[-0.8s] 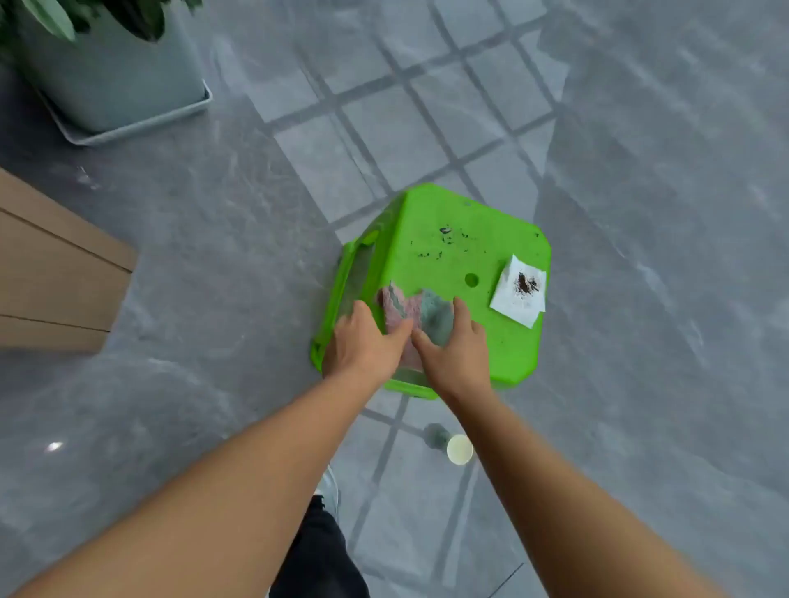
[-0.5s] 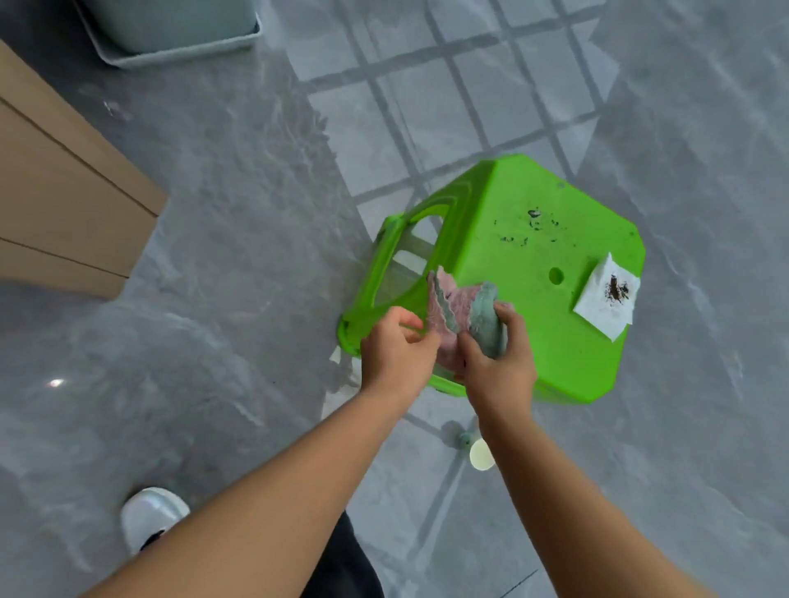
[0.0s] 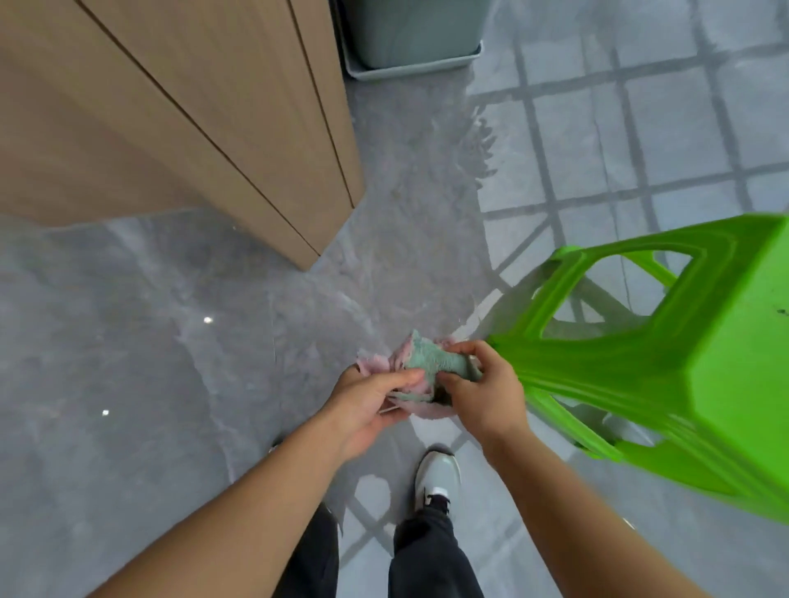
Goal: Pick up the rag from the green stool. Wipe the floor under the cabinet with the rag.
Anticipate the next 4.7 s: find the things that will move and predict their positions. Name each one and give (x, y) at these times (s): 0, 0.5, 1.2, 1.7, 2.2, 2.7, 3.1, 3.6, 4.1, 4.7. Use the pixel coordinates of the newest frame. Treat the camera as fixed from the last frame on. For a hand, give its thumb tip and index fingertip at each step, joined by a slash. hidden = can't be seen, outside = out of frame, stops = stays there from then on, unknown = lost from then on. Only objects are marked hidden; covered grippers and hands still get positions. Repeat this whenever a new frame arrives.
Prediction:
pink and green rag: (419, 371) (389, 322) (409, 233) (312, 294) (357, 245) (312, 293) (270, 281) (247, 262) (237, 245) (319, 282)
left hand: (424, 380)/(420, 372) (385, 343)/(388, 330) (351, 335)/(316, 323) (349, 341)/(313, 325) (354, 336)/(317, 323) (291, 340)/(261, 334) (272, 335)/(235, 334) (264, 337)/(236, 334) stops
right hand: (441, 378)/(442, 356) (406, 317)/(399, 301) (386, 244)/(400, 221) (309, 316)/(299, 296) (339, 264)/(343, 240) (320, 320)/(302, 302) (268, 313)/(256, 289) (241, 291)/(233, 264) (221, 271)/(223, 240) (308, 311)/(302, 285)

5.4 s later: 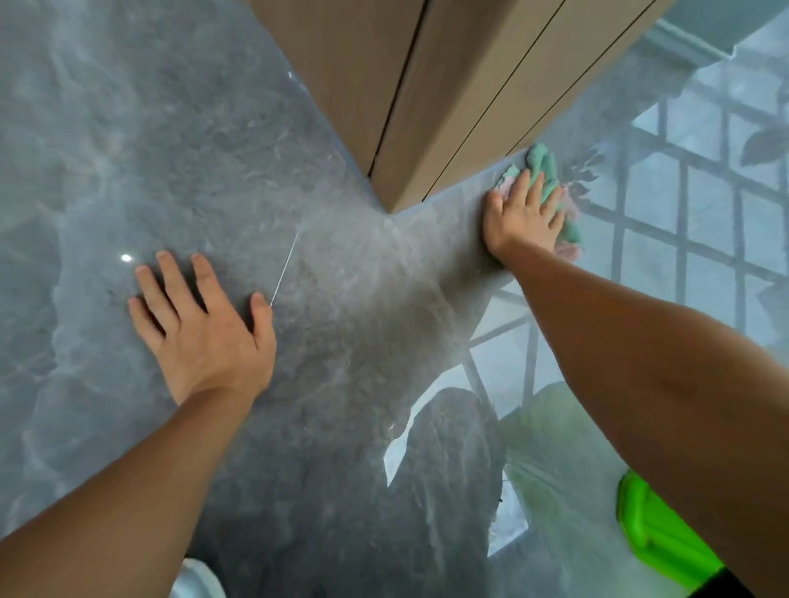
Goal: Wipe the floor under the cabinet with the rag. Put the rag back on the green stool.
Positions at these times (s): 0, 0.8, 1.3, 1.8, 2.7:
pink and green rag: (540, 197) (264, 91) (305, 303) (310, 353) hidden
left hand: (255, 295)/(187, 259) (243, 302)/(187, 264) (238, 302)/(193, 261) (303, 346)/(303, 337) unknown
right hand: (498, 194)/(529, 176) (243, 120)/(229, 78) (347, 254)/(329, 226) (338, 364)/(328, 345) unknown

